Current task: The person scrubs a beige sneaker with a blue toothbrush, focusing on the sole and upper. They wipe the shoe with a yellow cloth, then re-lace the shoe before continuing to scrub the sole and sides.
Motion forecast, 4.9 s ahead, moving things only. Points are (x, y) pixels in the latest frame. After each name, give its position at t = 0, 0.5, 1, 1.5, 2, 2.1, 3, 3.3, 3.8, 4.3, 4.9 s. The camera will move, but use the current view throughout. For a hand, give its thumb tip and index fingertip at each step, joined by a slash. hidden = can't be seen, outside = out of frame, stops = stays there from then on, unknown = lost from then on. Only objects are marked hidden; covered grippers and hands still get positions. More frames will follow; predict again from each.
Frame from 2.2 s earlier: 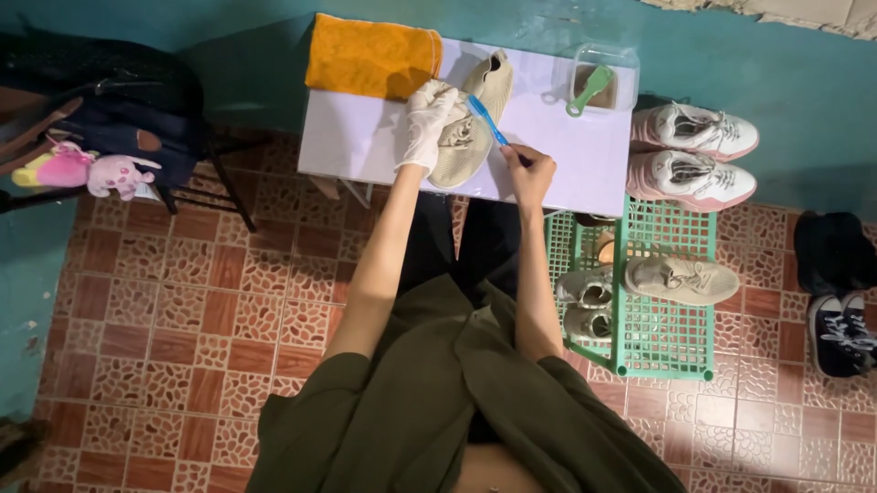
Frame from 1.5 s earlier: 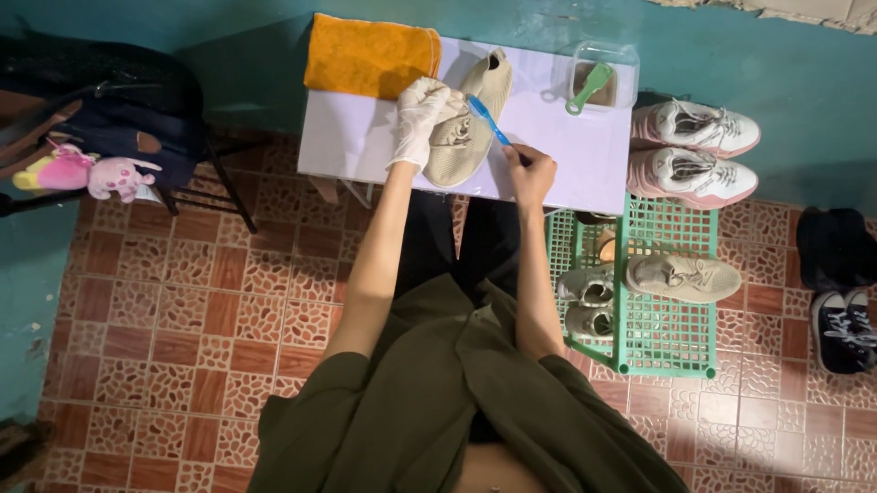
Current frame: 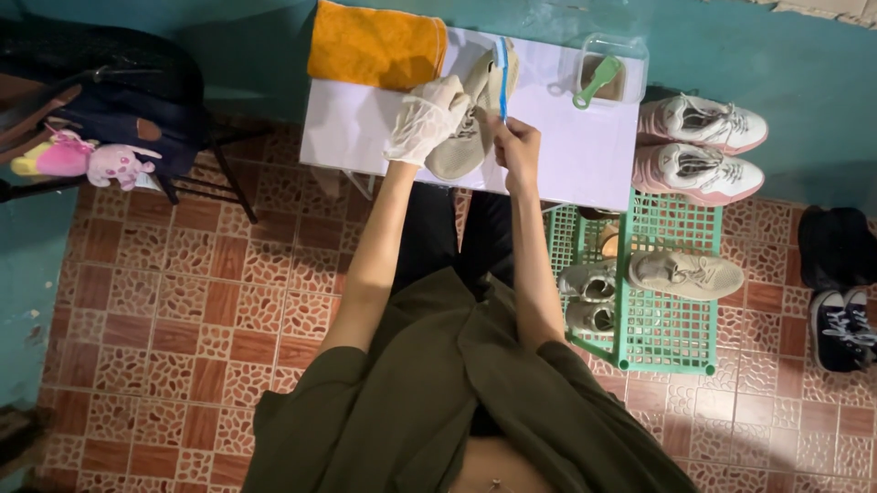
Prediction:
beige sneaker: (469, 119) (466, 124) (472, 117) (475, 117) (475, 119) (474, 121) (469, 109) (470, 113) (477, 112) (493, 97) (480, 101)
blue toothbrush: (503, 88) (503, 61) (534, 77) (561, 63) (520, 45) (520, 43) (526, 43) (522, 44) (529, 42) (626, 67) (637, 97)
left hand: (463, 94)/(454, 101) (475, 89)/(471, 100) (417, 77)/(414, 68) (461, 73)/(461, 57) (490, 65)/(477, 59) (482, 66)/(472, 58) (476, 73)/(474, 77) (479, 72)/(476, 82) (485, 74)/(486, 68) (484, 56)/(478, 60) (480, 72)/(464, 79)
right hand: (491, 115)/(507, 142) (482, 99)/(499, 112) (510, 111)/(519, 115) (532, 100)/(533, 101) (487, 74)/(510, 96) (501, 85)/(515, 101) (510, 79)/(522, 95) (516, 87)/(503, 84) (519, 77)/(513, 78) (630, 113)/(629, 86) (647, 133)/(637, 126)

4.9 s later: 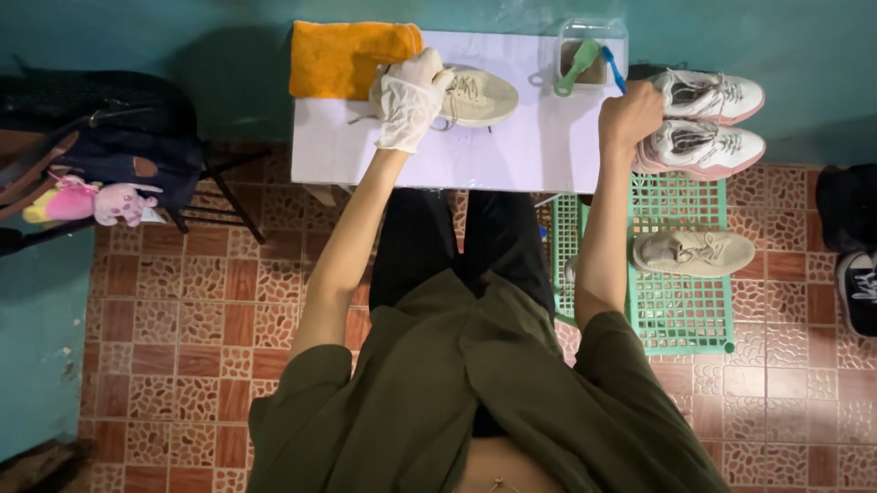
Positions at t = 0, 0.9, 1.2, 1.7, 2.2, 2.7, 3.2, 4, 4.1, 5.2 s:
beige sneaker: (452, 96) (453, 89) (450, 81) (438, 71) (442, 60) (435, 68) (415, 86) (446, 85) stops
blue toothbrush: (615, 73) (609, 73) (544, 72) (509, 81) (497, 65) (494, 50) (495, 52) (498, 65) (504, 61) (520, 63)
left hand: (449, 67)/(434, 75) (426, 96)/(402, 101) (422, 85)/(413, 87) (411, 77)/(401, 90) (447, 100)/(432, 38) (419, 69)/(419, 70) (381, 51)/(371, 27) (428, 97)/(416, 104) (478, 109)/(428, 70) (437, 112)/(398, 71)
right hand: (630, 108)/(618, 103) (628, 114)/(619, 88) (568, 99)/(561, 84) (538, 105)/(527, 92) (522, 88)/(515, 71) (519, 72)/(511, 54) (526, 77)/(515, 56) (525, 90)/(517, 72) (529, 88)/(521, 70) (544, 105)/(531, 68)

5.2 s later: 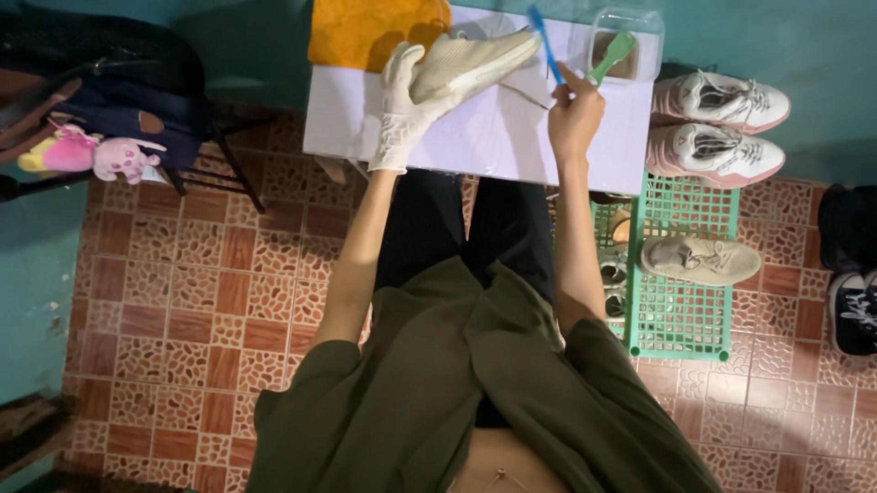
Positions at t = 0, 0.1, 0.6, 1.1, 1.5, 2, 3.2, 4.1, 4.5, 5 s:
blue toothbrush: (550, 53) (562, 54) (534, 54) (525, 60) (530, 58) (516, 67) (532, 61) (513, 63) stops
left hand: (458, 97)/(422, 50) (460, 111)/(424, 53) (448, 107)/(420, 58) (448, 107)/(418, 63) (445, 106)/(414, 63) (444, 104)/(413, 65) stops
right hand: (569, 100)/(560, 60) (580, 98)/(572, 62) (564, 99)/(546, 65) (560, 112)/(537, 80) (553, 110)/(537, 76) (527, 108)/(520, 87) (531, 95)/(537, 72) (510, 99)/(518, 78) (493, 98)/(506, 76) (496, 98)/(504, 79)

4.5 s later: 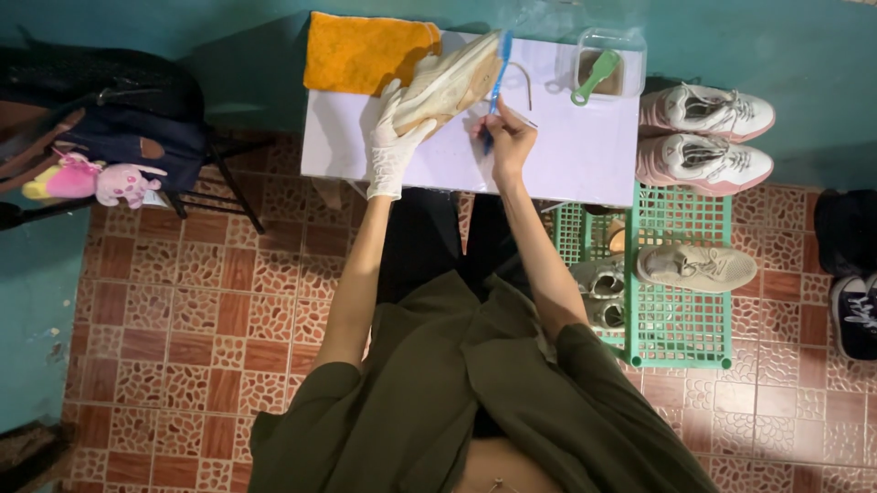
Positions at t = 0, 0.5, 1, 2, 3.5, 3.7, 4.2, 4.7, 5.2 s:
blue toothbrush: (497, 81) (500, 86) (493, 75) (480, 80) (509, 69) (523, 60) (485, 89) (468, 100) (458, 109)
left hand: (433, 121)/(402, 83) (433, 121)/(403, 85) (434, 123)/(402, 83) (428, 114)/(401, 82) (423, 104)/(401, 78) (435, 114)/(409, 73) (436, 124)/(405, 83) stops
right hand: (486, 114)/(498, 93) (489, 114)/(497, 97) (493, 112)/(498, 89) (488, 124)/(485, 99) (514, 106)/(515, 82) (527, 96)/(528, 67) (519, 130)/(502, 99) (509, 146)/(486, 109) (503, 149)/(478, 118)

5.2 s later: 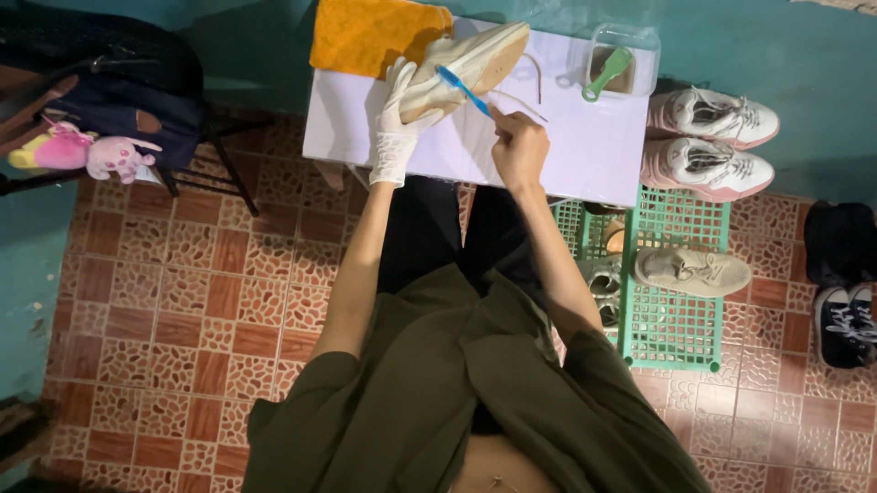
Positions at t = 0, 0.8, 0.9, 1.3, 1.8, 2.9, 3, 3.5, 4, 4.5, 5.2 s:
blue toothbrush: (469, 95) (466, 98) (491, 83) (474, 87) (495, 74) (515, 67) (494, 74) (489, 79) (490, 79) (500, 75) (536, 58)
right hand: (512, 138)/(489, 105) (506, 148)/(486, 105) (525, 130)/(508, 94) (513, 136)/(494, 99) (527, 127)/(513, 86) (539, 114)/(524, 83) (526, 121)/(509, 90) (522, 124)/(504, 95) (522, 128)/(505, 97) (527, 122)/(512, 90) (556, 106)/(546, 76)

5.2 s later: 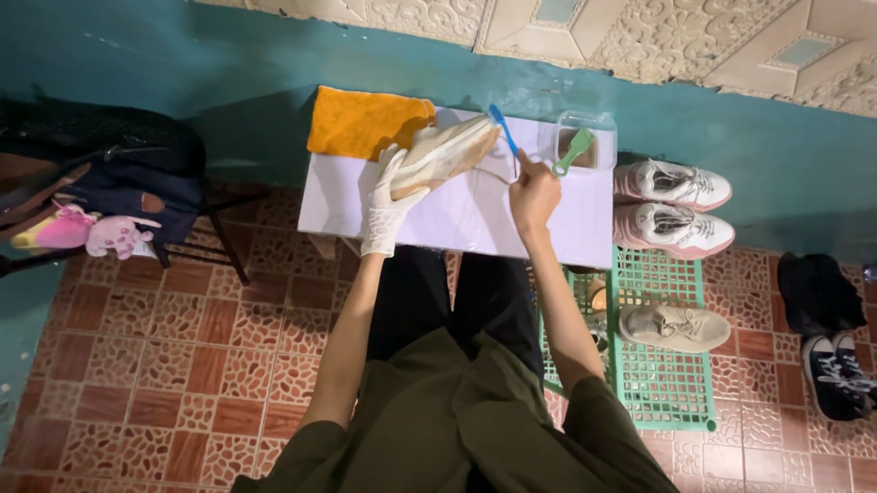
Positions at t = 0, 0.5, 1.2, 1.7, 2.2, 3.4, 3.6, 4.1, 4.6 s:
blue toothbrush: (508, 138) (510, 143) (505, 146) (513, 141) (525, 140) (484, 159) (512, 143) (512, 141) (520, 142)
left hand: (432, 188)/(401, 143) (433, 191)/(402, 147) (434, 192)/(402, 147) (435, 189)/(404, 144) (435, 192)/(406, 147) (436, 192)/(409, 152) stops
right hand: (529, 177)/(518, 152) (528, 183)/(517, 157) (527, 183)/(515, 164) (534, 182)/(523, 158) (544, 177)/(533, 157) (509, 201)/(495, 175) (534, 186)/(524, 164) (533, 182)/(521, 159) (544, 185)/(531, 155)

